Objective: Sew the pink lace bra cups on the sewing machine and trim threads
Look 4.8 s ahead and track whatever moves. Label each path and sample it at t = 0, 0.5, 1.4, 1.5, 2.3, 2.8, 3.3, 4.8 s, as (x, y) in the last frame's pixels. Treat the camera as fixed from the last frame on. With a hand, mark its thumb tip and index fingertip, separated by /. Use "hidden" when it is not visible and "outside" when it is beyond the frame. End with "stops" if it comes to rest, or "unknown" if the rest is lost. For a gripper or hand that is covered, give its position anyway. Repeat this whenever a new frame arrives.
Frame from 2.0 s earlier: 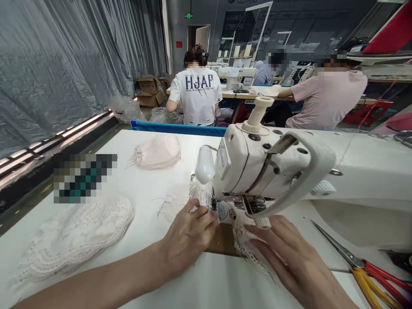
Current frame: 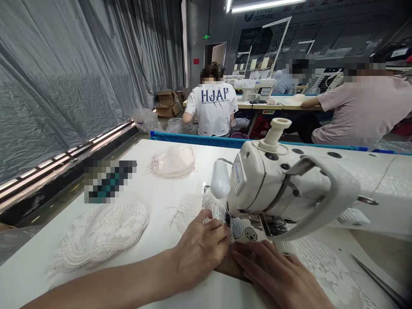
pale pink scalloped lace piece: (309, 262) (302, 261) (274, 247) (273, 247) (274, 249) (266, 238) (265, 233) (278, 248)
left hand: (227, 237)/(225, 245) (228, 237)/(230, 246) (225, 237)/(228, 243) (226, 236)/(230, 243) (235, 251)/(227, 244) (234, 245)/(225, 242) (227, 239)/(220, 246) (231, 243)/(233, 243)
right hand: (257, 265)/(235, 252) (288, 276)/(272, 274) (252, 247)/(236, 239) (253, 247)/(237, 240) (252, 247)/(240, 239) (244, 264)/(231, 249) (244, 264)/(230, 248) (247, 253)/(238, 245)

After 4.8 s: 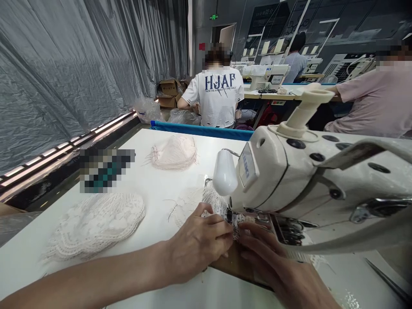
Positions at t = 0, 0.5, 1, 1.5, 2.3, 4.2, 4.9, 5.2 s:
pink lace bra cup with mesh lining: (200, 202) (200, 201) (201, 201) (202, 200) (199, 202) (201, 202) (210, 192) (188, 254)
pale pink scalloped lace piece: (283, 249) (280, 246) (275, 239) (272, 236) (287, 247) hidden hidden (303, 234)
left hand: (232, 241)/(234, 240) (235, 248)/(230, 242) (231, 238)/(225, 244) (226, 237)/(227, 239) (230, 235)/(228, 240) (235, 239)/(227, 240) (219, 208)/(220, 217) (205, 229)/(207, 224)
right hand: (248, 251)/(239, 242) (251, 255)/(233, 237) (247, 262)/(230, 245) (249, 257)/(231, 244) (253, 251)/(240, 241) unknown

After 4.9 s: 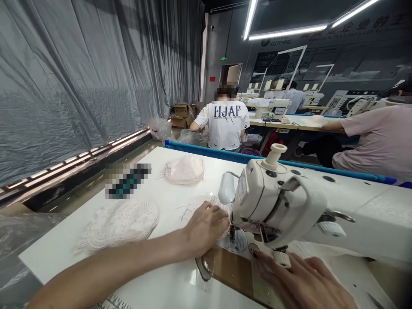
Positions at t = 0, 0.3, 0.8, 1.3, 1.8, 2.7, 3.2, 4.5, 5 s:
pink lace bra cup with mesh lining: (216, 208) (193, 262) hidden hidden hidden hidden hidden (247, 264) (247, 261)
left hand: (223, 223)/(223, 232) (209, 240)/(212, 237) unknown

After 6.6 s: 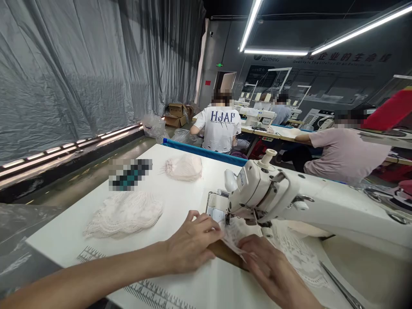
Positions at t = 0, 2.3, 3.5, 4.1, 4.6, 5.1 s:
pink lace bra cup with mesh lining: (238, 236) outside outside outside outside outside
left hand: (217, 250)/(227, 234) outside outside outside outside outside

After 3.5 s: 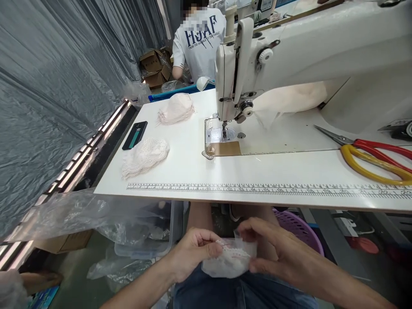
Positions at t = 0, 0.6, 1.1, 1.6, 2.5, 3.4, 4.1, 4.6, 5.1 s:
pink lace bra cup with mesh lining: (229, 257) (222, 251) (225, 257) (223, 255) (226, 265) (217, 258) (221, 262) (218, 260) (210, 257)
left hand: (223, 247)/(225, 249) (212, 242)/(212, 246) (224, 264)/(222, 252) (217, 259)/(214, 253) (216, 261)/(212, 257) (219, 270)/(217, 262) (218, 266)/(216, 264) (205, 260)/(195, 256) (195, 249)/(187, 251)
right hand: (251, 265)/(239, 237) (234, 261)/(236, 256) unknown

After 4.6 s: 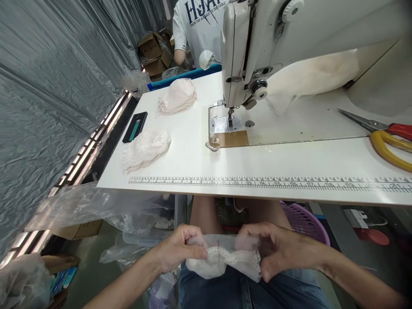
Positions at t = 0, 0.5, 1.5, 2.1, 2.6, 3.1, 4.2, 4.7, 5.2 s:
pink lace bra cup with mesh lining: (223, 257) (215, 253) (224, 258) (209, 221) (230, 244) (233, 251) (230, 260) (230, 258) (232, 255)
left hand: (210, 256)/(199, 251) (199, 245)/(191, 245) (206, 260)/(199, 261) (209, 214)/(205, 214) (224, 248)/(221, 245) (230, 259)/(224, 253) (222, 265)/(228, 261) (219, 262)/(226, 260) (220, 272)/(226, 260)
right hand: (266, 284)/(243, 257) (246, 271)/(230, 243) (248, 235)/(249, 261) (219, 232)/(208, 232) (233, 236)/(236, 249) (236, 238)/(241, 257) (243, 249)/(245, 253) (243, 247)/(245, 250) (240, 250)/(243, 254)

